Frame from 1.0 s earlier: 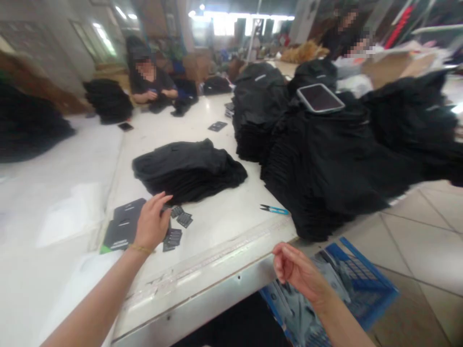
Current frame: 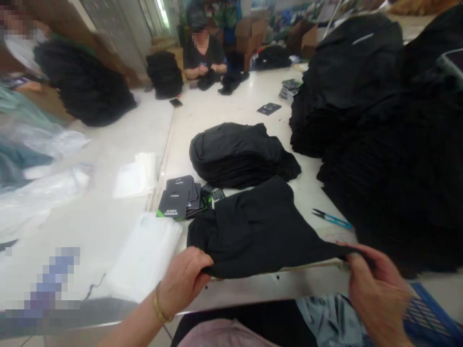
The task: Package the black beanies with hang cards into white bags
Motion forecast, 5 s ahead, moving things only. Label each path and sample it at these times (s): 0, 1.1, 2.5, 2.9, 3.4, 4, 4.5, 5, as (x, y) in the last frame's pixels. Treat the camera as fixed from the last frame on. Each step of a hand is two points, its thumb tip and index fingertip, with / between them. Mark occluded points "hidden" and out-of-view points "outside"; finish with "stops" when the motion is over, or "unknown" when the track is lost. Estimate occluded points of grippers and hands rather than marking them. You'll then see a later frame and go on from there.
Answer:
black beanie: (257, 231) (256, 247) (272, 254) (270, 257) (248, 271) (239, 273) (243, 241) (251, 258)
left hand: (207, 269)/(212, 268) (194, 275)/(199, 264) (247, 257)/(255, 240) (254, 235)/(251, 239) (249, 262)/(239, 250) (199, 223)/(179, 204) (219, 249)/(219, 249) (222, 253)/(222, 254)
right hand: (352, 251)/(347, 243) (227, 278)/(218, 260) (278, 284)/(284, 261) (283, 257)/(276, 258) (267, 278)/(260, 276) (244, 263)/(240, 253) (248, 252)/(241, 248) (249, 261)/(244, 250)

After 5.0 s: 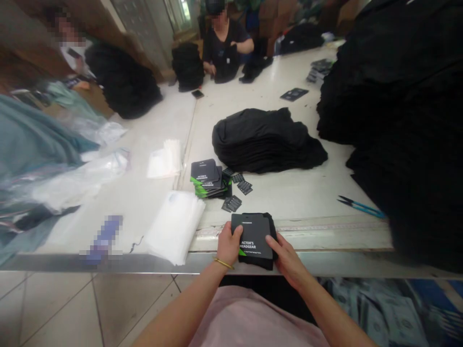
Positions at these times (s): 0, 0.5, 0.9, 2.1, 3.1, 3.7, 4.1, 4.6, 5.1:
black beanie: (269, 231) (258, 291) (277, 258) (260, 249) (256, 260) (266, 252) (273, 256) hidden hidden
black and green hang card: (253, 238) (271, 302) (275, 238) (259, 232) (265, 249) (262, 258) hidden hidden hidden
black and green hang card: (251, 234) (198, 174) (202, 173) stops
small black label card: hidden hidden (234, 202) (264, 235) (269, 244) (264, 250) hidden hidden hidden
white printed bag: hidden hidden (174, 223) (178, 224) (232, 233) (244, 222) (251, 228) (254, 242) (248, 244)
left hand: (241, 227)/(241, 228) (188, 168)/(183, 163) (239, 206)/(239, 203) (185, 213)/(187, 211) (246, 246)/(252, 241) (242, 249)/(255, 219) (257, 263)/(279, 252) (262, 250)/(265, 227) (268, 215)/(266, 209)
right hand: (267, 234)/(262, 226) (281, 292)/(264, 275) (283, 238)/(279, 232) (266, 234)/(265, 225) (270, 246)/(262, 243) (267, 249)/(263, 247) (264, 240)/(260, 232) (272, 229)/(254, 226) (272, 215)/(273, 221)

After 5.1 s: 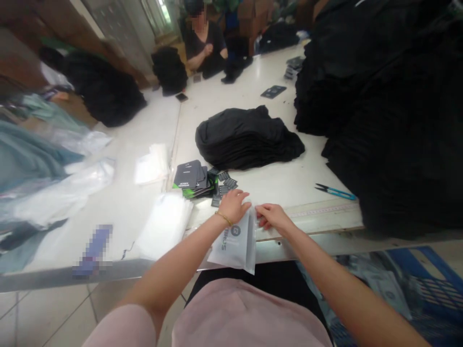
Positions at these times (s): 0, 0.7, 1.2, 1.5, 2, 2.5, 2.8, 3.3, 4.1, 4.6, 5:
white printed bag: (234, 238) (290, 257) hidden hidden hidden hidden hidden hidden hidden hidden hidden
black beanie: hidden (245, 127) (245, 127) (245, 127) (236, 121) (259, 193) (259, 225) (250, 224) (287, 221) (287, 225) (283, 225)
left hand: (251, 208)/(250, 203) (291, 217)/(291, 209) (243, 213)/(244, 207) (222, 161)/(220, 147) (203, 139)/(204, 139) (214, 225)/(209, 231) (200, 232)/(205, 243) (208, 230)/(205, 224) (260, 223)/(254, 213) (266, 204)/(270, 214) (264, 207)/(253, 201)
right hand: (256, 208)/(257, 213) (305, 247)/(298, 238) unknown

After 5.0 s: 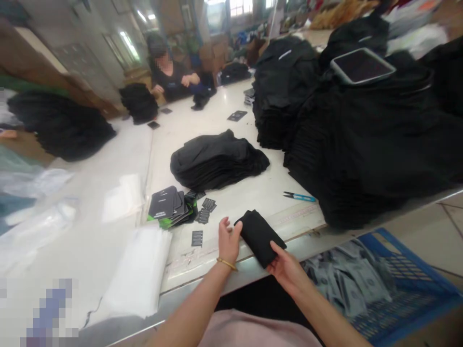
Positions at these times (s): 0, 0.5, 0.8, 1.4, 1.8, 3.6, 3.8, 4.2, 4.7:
black and green hang card: (162, 203) (162, 203) (162, 203) (207, 238) (238, 243) (236, 250) (247, 251) (238, 274) hidden
black beanie: (260, 237) (231, 260) (232, 249) (225, 250) (242, 261) (234, 267) (243, 270) (242, 277) hidden
small black label card: (198, 238) (198, 238) (198, 238) (198, 237) (198, 237) (241, 245) (250, 246) (239, 263) hidden
white printed bag: (137, 272) (137, 272) (137, 272) (137, 272) (137, 272) (205, 249) (211, 244) (210, 243) (217, 251)
left hand: (242, 222)/(232, 217) (229, 255)/(231, 244) (181, 214)/(163, 204) (199, 231)/(196, 228) (197, 242)/(196, 230) (214, 268)/(220, 264) (216, 278)/(226, 263) (219, 279)/(231, 248) (248, 283)/(241, 250)
right hand: (266, 242)/(266, 241) (251, 239)/(239, 242) (232, 241)/(232, 235) (228, 233)/(224, 233) (242, 242)/(242, 236) (237, 251)/(233, 252) (247, 249)/(242, 249) (237, 261)/(234, 259) (234, 239)/(225, 246)

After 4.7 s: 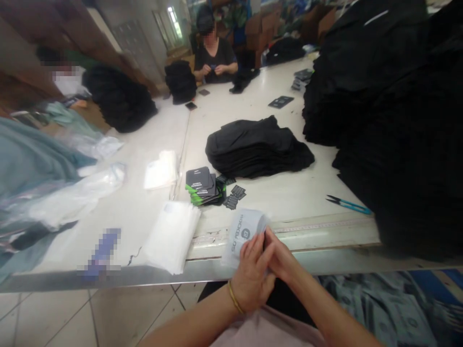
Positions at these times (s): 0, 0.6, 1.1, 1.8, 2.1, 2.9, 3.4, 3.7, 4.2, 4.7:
white printed bag: (245, 239) (249, 250) (310, 274) hidden hidden hidden hidden hidden hidden hidden
black beanie: hidden (254, 135) (254, 135) (254, 135) (254, 135) (251, 135) (259, 153) (280, 237) (279, 241) (262, 237)
left hand: (274, 278)/(272, 244) (264, 211)/(263, 214) (303, 224)/(302, 215) (236, 170)/(236, 154) (225, 149)/(225, 146) (218, 153)/(219, 150) (210, 178)/(214, 175) (227, 265)/(228, 268) (217, 273)/(214, 278) (216, 235)/(213, 236)
right hand: (265, 232)/(253, 236) (266, 228)/(270, 237) (333, 267)/(326, 260) (358, 295)/(347, 293) (300, 173)/(296, 171) (286, 152)/(284, 140) (333, 168)/(327, 162) (364, 269)/(357, 261) (375, 257)/(373, 250) (294, 202)/(299, 190)

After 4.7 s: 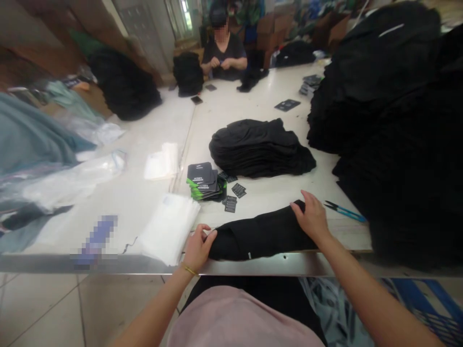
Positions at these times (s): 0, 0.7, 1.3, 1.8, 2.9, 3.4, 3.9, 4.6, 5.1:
black beanie: (259, 235) (276, 237) (270, 230) (278, 227) (257, 241) (268, 234) (264, 240) (266, 244) (264, 247)
black and green hang card: (199, 174) (199, 174) (199, 174) (199, 174) (199, 174) (199, 174) (202, 179) (266, 230) (264, 227)
left hand: (215, 229)/(211, 229) (242, 225)/(242, 226) (245, 225)/(250, 232) (259, 237)/(275, 225) (259, 236)/(253, 223) (205, 169)/(184, 162) (202, 179)/(186, 167) (253, 219)/(250, 205) (242, 209)/(243, 198)
right hand: (294, 203)/(300, 192) (236, 274)/(228, 252) (270, 244)/(261, 238) (276, 264)/(275, 241) (288, 241)/(275, 241) (270, 236)/(267, 233) (269, 236)/(266, 231) (268, 233)/(271, 225) (265, 230)/(269, 224)

